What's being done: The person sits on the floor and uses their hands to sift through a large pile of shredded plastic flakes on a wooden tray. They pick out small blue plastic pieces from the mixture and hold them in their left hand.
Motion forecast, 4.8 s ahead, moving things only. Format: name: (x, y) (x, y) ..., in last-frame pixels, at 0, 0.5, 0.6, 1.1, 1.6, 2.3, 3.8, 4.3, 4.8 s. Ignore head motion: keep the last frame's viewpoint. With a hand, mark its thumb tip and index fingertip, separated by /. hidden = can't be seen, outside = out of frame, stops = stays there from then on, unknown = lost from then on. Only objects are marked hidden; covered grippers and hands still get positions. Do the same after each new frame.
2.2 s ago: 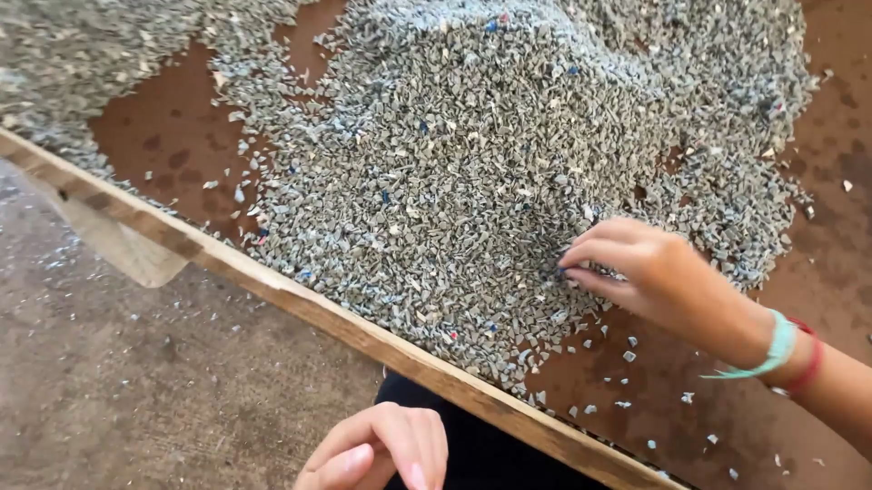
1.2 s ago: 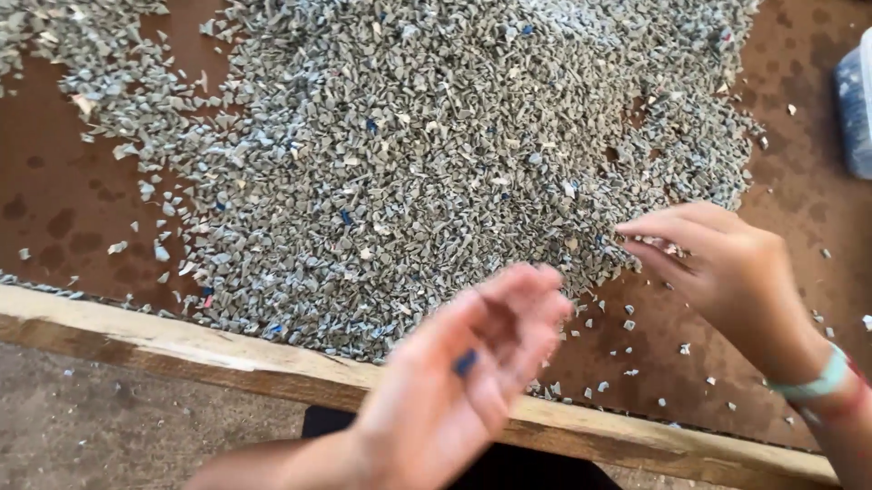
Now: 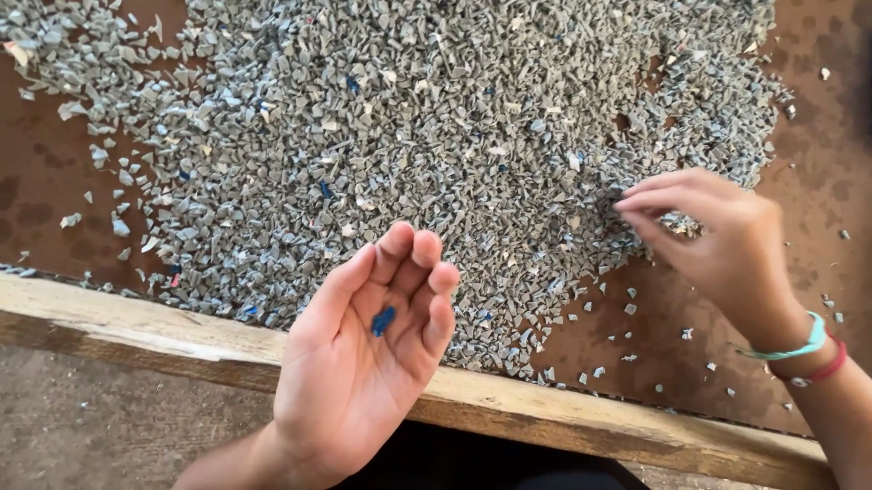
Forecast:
bunch of small blue plastic pieces: (383, 320) (457, 355) (421, 338) (317, 300) (318, 319) (451, 372) (576, 377) (377, 420) (358, 428)
left hand: (370, 254)/(407, 236) (448, 268)/(531, 254) (401, 246)/(476, 217) (274, 227)/(321, 171) (274, 243)/(332, 188) (449, 290)/(524, 281) (607, 321)/(671, 322) (380, 333)/(484, 342) (351, 354)/(458, 353)
right hand: (622, 222)/(624, 210) (520, 397)/(478, 359) (507, 327)/(506, 325) (499, 343)/(485, 321) (513, 316)/(495, 299) (557, 262)/(533, 251) unknown

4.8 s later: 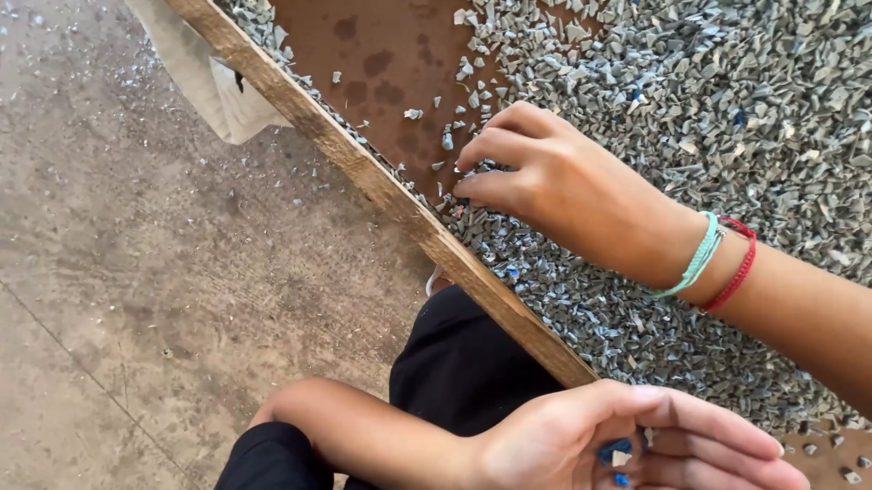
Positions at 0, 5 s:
right hand: (477, 193)/(462, 194) (586, 284)/(567, 276)

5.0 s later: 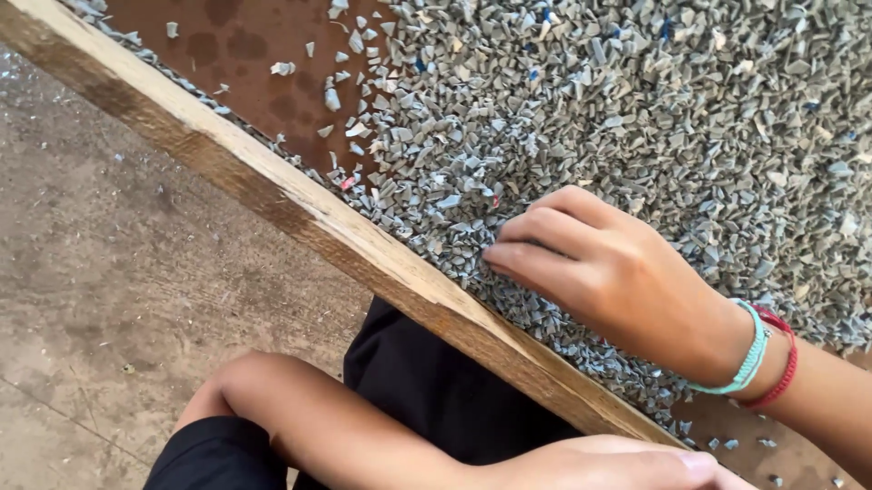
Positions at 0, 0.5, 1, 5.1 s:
right hand: (515, 265)/(496, 257) (509, 253)/(489, 246) (512, 276)/(517, 261) (711, 266)/(723, 244)

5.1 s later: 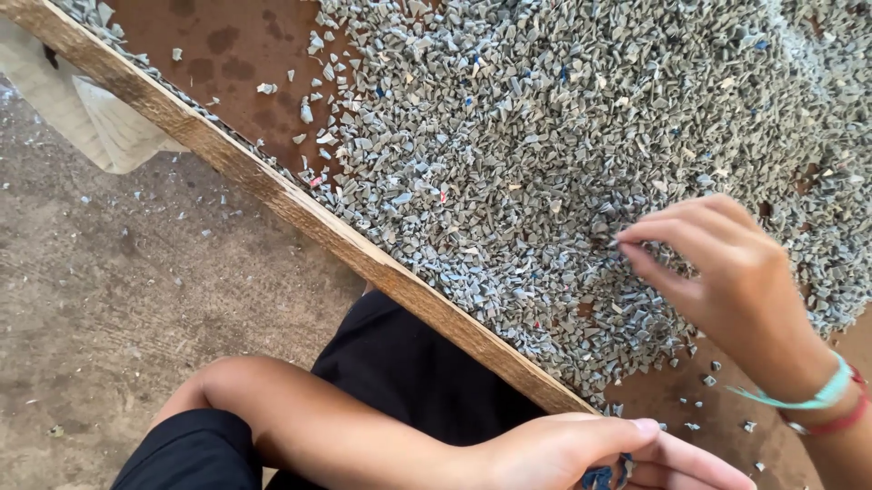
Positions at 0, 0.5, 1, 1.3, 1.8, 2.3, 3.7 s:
bunch of small blue plastic pieces: (599, 478) (623, 456) (593, 463) (572, 469) stops
left hand: (665, 433)/(733, 486) (673, 406)/(740, 443) unknown
right hand: (623, 259)/(628, 238) (713, 281)/(708, 268) (688, 289)/(682, 277) (616, 284)/(606, 260) (627, 261)/(624, 250) (609, 268)/(608, 253) (651, 245)/(664, 162)

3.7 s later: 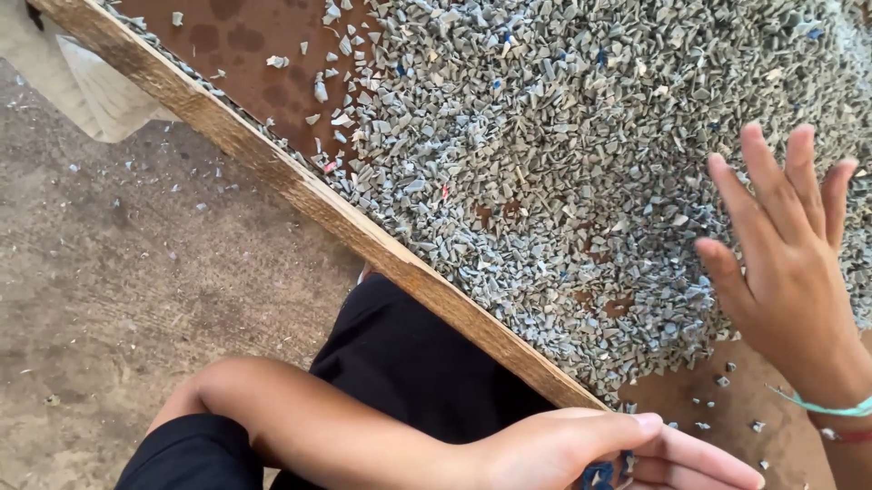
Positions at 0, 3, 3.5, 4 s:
bunch of small blue plastic pieces: (599, 475) (448, 347) (470, 262) (426, 276)
left hand: (669, 422)/(744, 479) (483, 265)/(595, 302) (513, 175)/(580, 199) (477, 219)/(537, 250)
right hand: (693, 245)/(710, 155) (461, 33)/(445, 3) unknown

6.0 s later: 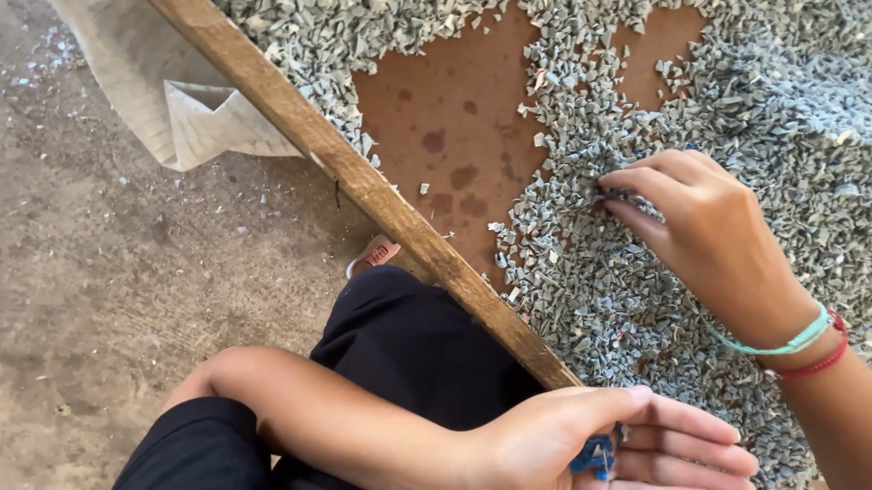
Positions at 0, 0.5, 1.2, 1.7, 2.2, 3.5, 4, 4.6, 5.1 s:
bunch of small blue plastic pieces: (594, 456) (605, 460) (635, 473) (639, 479) (648, 489) (637, 475) (614, 447) (562, 429) (575, 428)
left hand: (657, 394)/(729, 440) (668, 403)/(735, 449) (712, 423)/(773, 487) (717, 428)/outside (728, 435)/outside (719, 425)/(778, 485) (658, 381)/(710, 421) (623, 355)/(688, 393) (640, 355)/(711, 404)
right hand: (611, 212)/(611, 182) (616, 210)/(622, 192) (807, 310)/(801, 312) (797, 400)/(788, 391) (795, 363)/(789, 346) (731, 303)/(738, 291) outside/(724, 403) (651, 174)/(656, 151) (648, 174)/(646, 153)

